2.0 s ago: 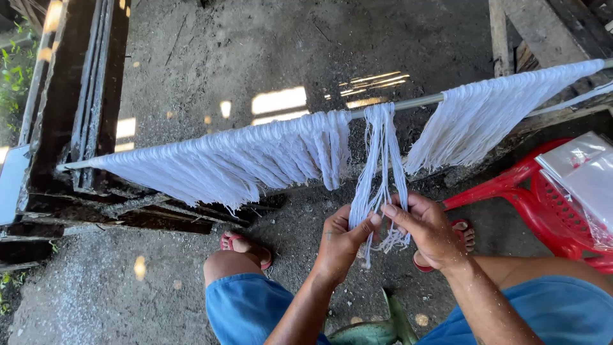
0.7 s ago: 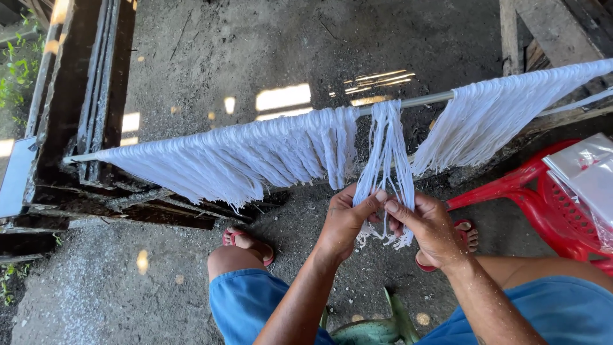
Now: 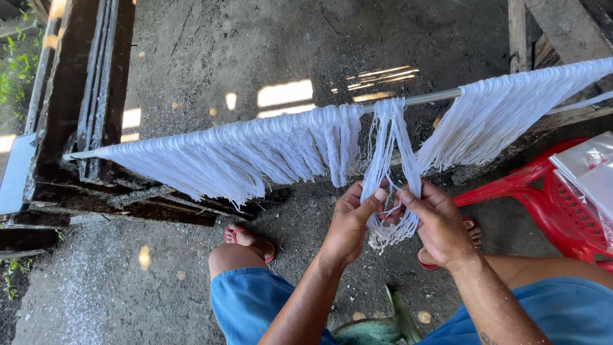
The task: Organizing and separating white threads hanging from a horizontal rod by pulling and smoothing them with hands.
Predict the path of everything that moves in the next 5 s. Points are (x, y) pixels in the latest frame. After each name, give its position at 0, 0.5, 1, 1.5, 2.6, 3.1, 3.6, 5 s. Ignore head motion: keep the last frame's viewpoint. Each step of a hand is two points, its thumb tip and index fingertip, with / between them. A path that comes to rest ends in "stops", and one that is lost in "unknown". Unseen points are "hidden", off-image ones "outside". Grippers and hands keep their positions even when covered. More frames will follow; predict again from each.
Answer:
bunch of loose white threads: (391, 163) (389, 157) (385, 167) (382, 167) (380, 165) (378, 166) (377, 168) (381, 159)
left hand: (384, 192)/(385, 190) (363, 193)/(375, 193) (363, 202)/(373, 203) (377, 212)/(376, 215) (367, 211)/(366, 219) (372, 212)/(367, 215) (367, 210)/(366, 212) (364, 196)/(367, 207)
right hand: (401, 192)/(400, 192) (419, 183)/(418, 180) (384, 198)/(386, 195) (376, 203)/(376, 203) (405, 196)/(404, 199) (380, 202)/(378, 204) (376, 194)/(372, 190) (403, 174)/(390, 168)

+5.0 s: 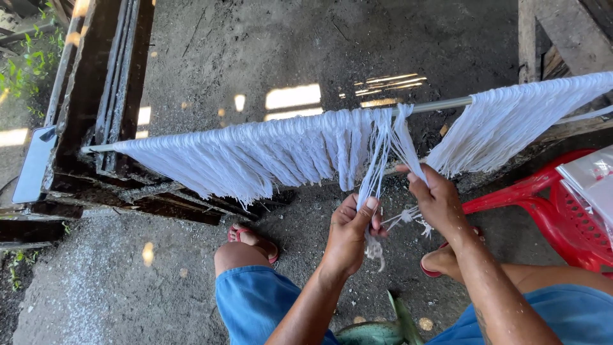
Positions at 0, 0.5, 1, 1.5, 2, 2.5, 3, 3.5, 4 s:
left hand: (374, 199)/(376, 209) (378, 202)/(376, 215) (374, 202)/(381, 214) (377, 211)/(376, 217) (353, 211)/(360, 210) (366, 223)/(368, 218) (381, 214)/(384, 220) (374, 207)/(374, 216) (378, 215)/(378, 223)
right hand: (412, 178)/(400, 172) (402, 163)/(394, 153) (407, 155)/(399, 143) (387, 204)/(386, 206) (404, 193)/(384, 196) (391, 199)/(389, 203) (403, 200)/(407, 201) (383, 192)/(381, 190) (397, 191)/(389, 182)

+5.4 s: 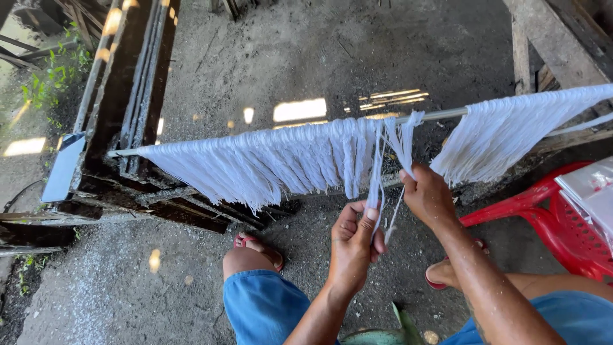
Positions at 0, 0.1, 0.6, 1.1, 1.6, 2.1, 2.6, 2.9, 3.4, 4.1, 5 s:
bunch of loose white threads: (397, 158) (395, 155) (400, 172) (394, 175) (396, 174) (406, 155) (414, 156) (452, 160) (445, 143) hidden hidden
bunch of loose white threads: hidden hidden hidden hidden hidden hidden hidden hidden (367, 143) (393, 161) (396, 163)
left hand: (373, 211)/(379, 212) (371, 209)/(373, 209) (364, 210)/(364, 213) (371, 219)/(371, 224) (363, 217)/(366, 221) (364, 230)/(363, 235) (386, 248)/(386, 252) (389, 249)/(386, 254) (361, 136)/(361, 114) (381, 171)/(358, 158) (385, 195)/(381, 199)
right hand: (403, 173)/(408, 178) (411, 174)/(410, 173) (389, 203)/(389, 203) (378, 206)/(373, 208) (382, 205)/(378, 211) (409, 178)/(409, 174) (414, 185)/(412, 189) (463, 201)/(452, 210) (383, 141)/(383, 123) (391, 177)/(383, 187) (381, 188)/(385, 202)

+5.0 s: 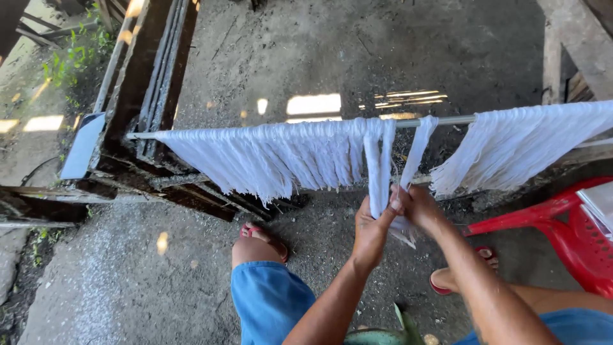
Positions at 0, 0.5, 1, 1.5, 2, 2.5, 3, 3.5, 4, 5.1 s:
bunch of loose white threads: (413, 165) (410, 148) (421, 148) (415, 180) (417, 171) (414, 185) (413, 171) (403, 175) (405, 178) (400, 173)
thick twisted white thread bundle: (376, 171) (375, 170) (380, 175) (385, 151) stops
left hand: (401, 197)/(396, 200) (394, 190)/(390, 204) (399, 200)/(395, 216) (420, 185)/(416, 184) (397, 186)/(403, 188) (419, 218)/(433, 226) (422, 201)/(416, 200) (405, 204)/(401, 207) (400, 204)/(398, 207) (392, 207)/(389, 210)
right hand: (395, 190)/(398, 204) (387, 174)/(390, 187) (408, 147)/(414, 160) (391, 230)/(392, 245) (452, 195)/(449, 205) (444, 191)/(433, 197) (425, 206)/(421, 198) (443, 199)/(435, 197) (435, 205)/(432, 206) (417, 202)/(411, 196)

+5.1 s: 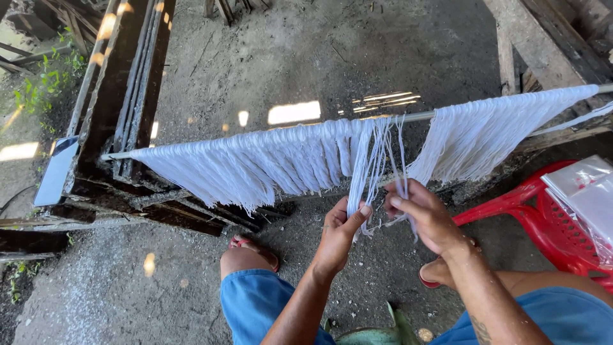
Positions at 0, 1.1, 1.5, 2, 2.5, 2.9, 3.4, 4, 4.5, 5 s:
left hand: (369, 205)/(366, 208) (373, 223)/(371, 227) (354, 206)/(349, 207) (383, 210)/(382, 215) (387, 222)/(387, 225) (395, 228)/(391, 227) (370, 199)/(371, 207) (382, 191)/(385, 196) (368, 207)/(373, 212) (371, 201)/(377, 207)
right hand: (391, 199)/(386, 193) (377, 198)/(374, 206) (398, 219)/(394, 223) (388, 223)/(388, 232) (379, 228)/(383, 240) (388, 232)/(381, 226) (379, 201)/(378, 199) (384, 204)/(378, 198) (401, 197)/(392, 201) (395, 214)/(389, 223)

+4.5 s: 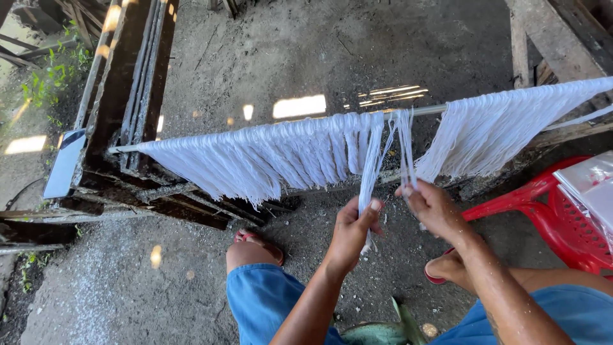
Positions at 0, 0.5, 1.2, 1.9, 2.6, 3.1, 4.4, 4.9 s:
bunch of loose white threads: (383, 168) (385, 166) (381, 165) (389, 167) (389, 163) (386, 166) (391, 156) (383, 167)
left hand: (376, 202)/(380, 207) (379, 197)/(384, 203) (370, 195)/(377, 198) (396, 197)/(392, 204) (393, 181)/(391, 195) (374, 191)/(378, 198) (385, 152)/(387, 158) (371, 213)/(379, 221)
right hand: (409, 193)/(400, 197) (403, 209)/(396, 219) (390, 170)/(379, 168) (395, 186)/(393, 188) (393, 187)/(392, 187) (398, 188)/(393, 189) (390, 165)/(394, 168) (409, 175)/(402, 175)

